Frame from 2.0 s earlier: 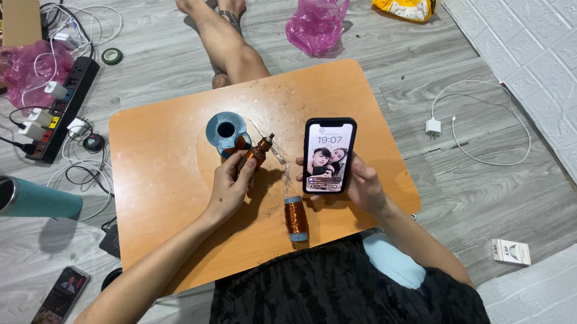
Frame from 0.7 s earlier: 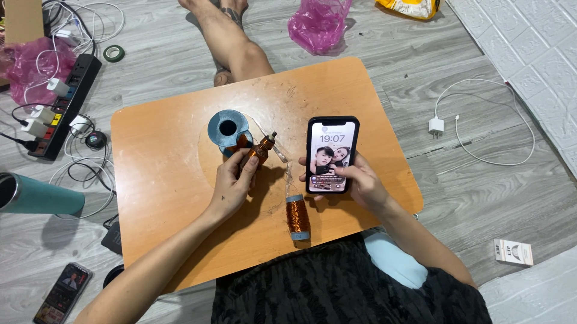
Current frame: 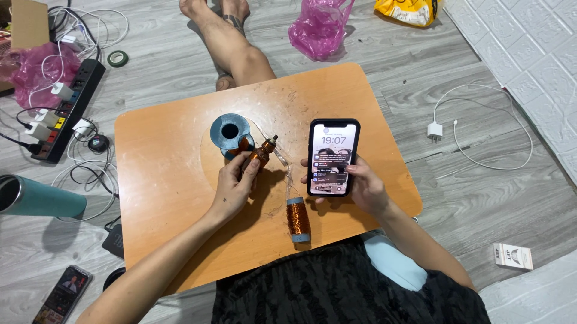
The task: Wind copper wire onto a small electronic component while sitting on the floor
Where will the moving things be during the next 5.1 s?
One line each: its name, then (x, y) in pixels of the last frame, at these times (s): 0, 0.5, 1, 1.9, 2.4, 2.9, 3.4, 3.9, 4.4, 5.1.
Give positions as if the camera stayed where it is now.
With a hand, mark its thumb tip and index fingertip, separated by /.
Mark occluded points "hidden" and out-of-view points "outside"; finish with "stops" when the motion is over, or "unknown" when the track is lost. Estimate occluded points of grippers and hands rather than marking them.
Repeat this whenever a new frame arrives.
black-cased smartphone: (333, 157) (338, 159) (341, 153) (420, 159) hidden hidden hidden hidden hidden hidden
small copper-wound motor armature: (262, 153) (263, 153) (262, 152) (258, 155) (253, 152) (245, 144) (250, 147) (257, 149) stops
left hand: (256, 159)/(264, 158) (257, 159)/(264, 158) (256, 159)/(262, 158) (256, 163)/(260, 162) (254, 158)/(256, 159) (250, 152)/(251, 162) (244, 151)/(252, 161) (246, 154)/(250, 151) (253, 163)/(257, 157) (255, 162)/(260, 161)
right hand: (347, 164)/(327, 151) (346, 161)/(326, 155) (376, 144)/(329, 143) (416, 169)/(417, 164) (439, 112)/(440, 107) (252, 168)/(250, 154) (252, 165)/(250, 157) (258, 164)/(253, 143) (259, 164)/(252, 144) (257, 164)/(253, 153)

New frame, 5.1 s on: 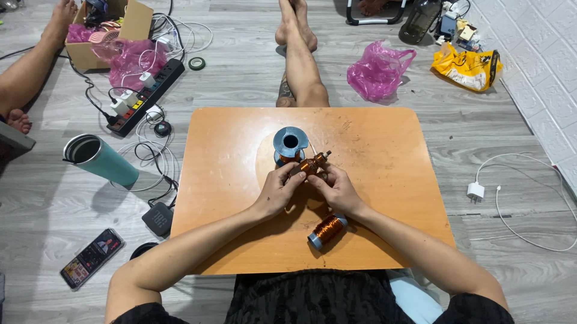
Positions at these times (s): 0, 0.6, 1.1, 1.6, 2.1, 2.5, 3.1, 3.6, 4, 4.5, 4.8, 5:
left hand: (307, 175)/(310, 175) (307, 171)/(310, 180) (302, 171)/(308, 172) (302, 169)/(303, 163) (305, 173)/(312, 176) (306, 176)/(311, 179) (303, 174)/(307, 177) (307, 177)/(310, 173) (307, 176)/(311, 178) (305, 173)/(311, 174) stops

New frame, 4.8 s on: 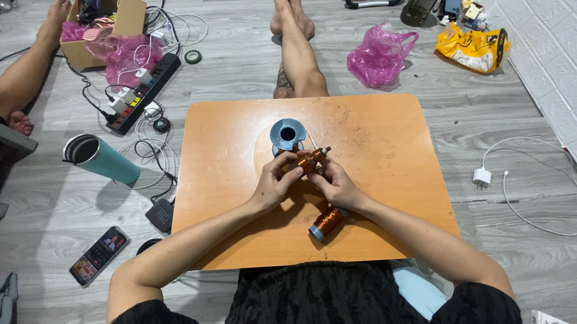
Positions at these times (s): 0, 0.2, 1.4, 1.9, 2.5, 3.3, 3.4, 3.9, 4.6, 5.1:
slim copper wire spool with blue ends: (328, 222) (328, 222) (328, 222) (326, 222) (323, 216) stops
left hand: (303, 168)/(305, 163) (303, 167)/(308, 162) (306, 168)/(307, 161) (302, 170)/(307, 169) (303, 169)/(309, 169) (306, 168)/(308, 177) (303, 167)/(307, 176) (307, 170)/(307, 173) stops

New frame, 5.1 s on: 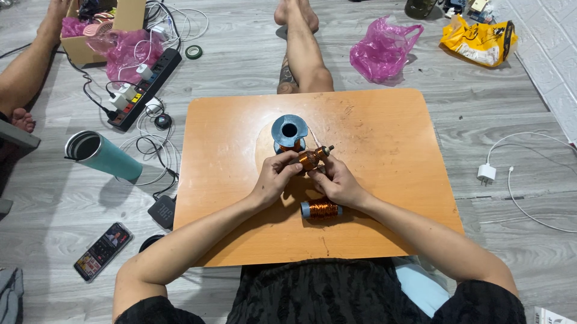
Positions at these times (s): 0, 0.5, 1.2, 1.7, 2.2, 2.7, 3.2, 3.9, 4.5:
right hand: (312, 172)/(303, 157) (311, 174)/(302, 155) (311, 172)/(305, 162) (313, 168)/(304, 152) (311, 175)/(302, 151) (312, 167)/(308, 143) (311, 167)/(309, 141) (310, 167)/(305, 146) (310, 167)/(306, 148)

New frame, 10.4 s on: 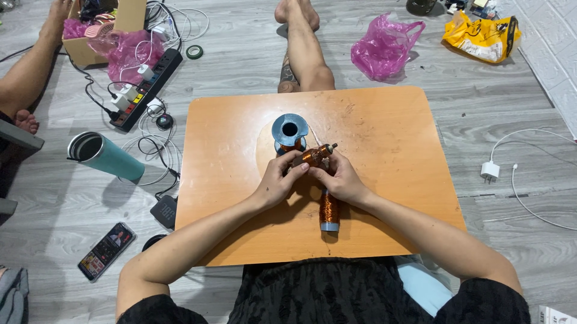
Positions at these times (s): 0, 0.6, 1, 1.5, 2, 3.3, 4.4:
right hand: (312, 171)/(310, 156) (310, 165)/(303, 150) (308, 167)/(303, 163) (301, 170)/(325, 196) (303, 166)/(310, 179) (305, 166)/(304, 167) (305, 165)/(304, 166)

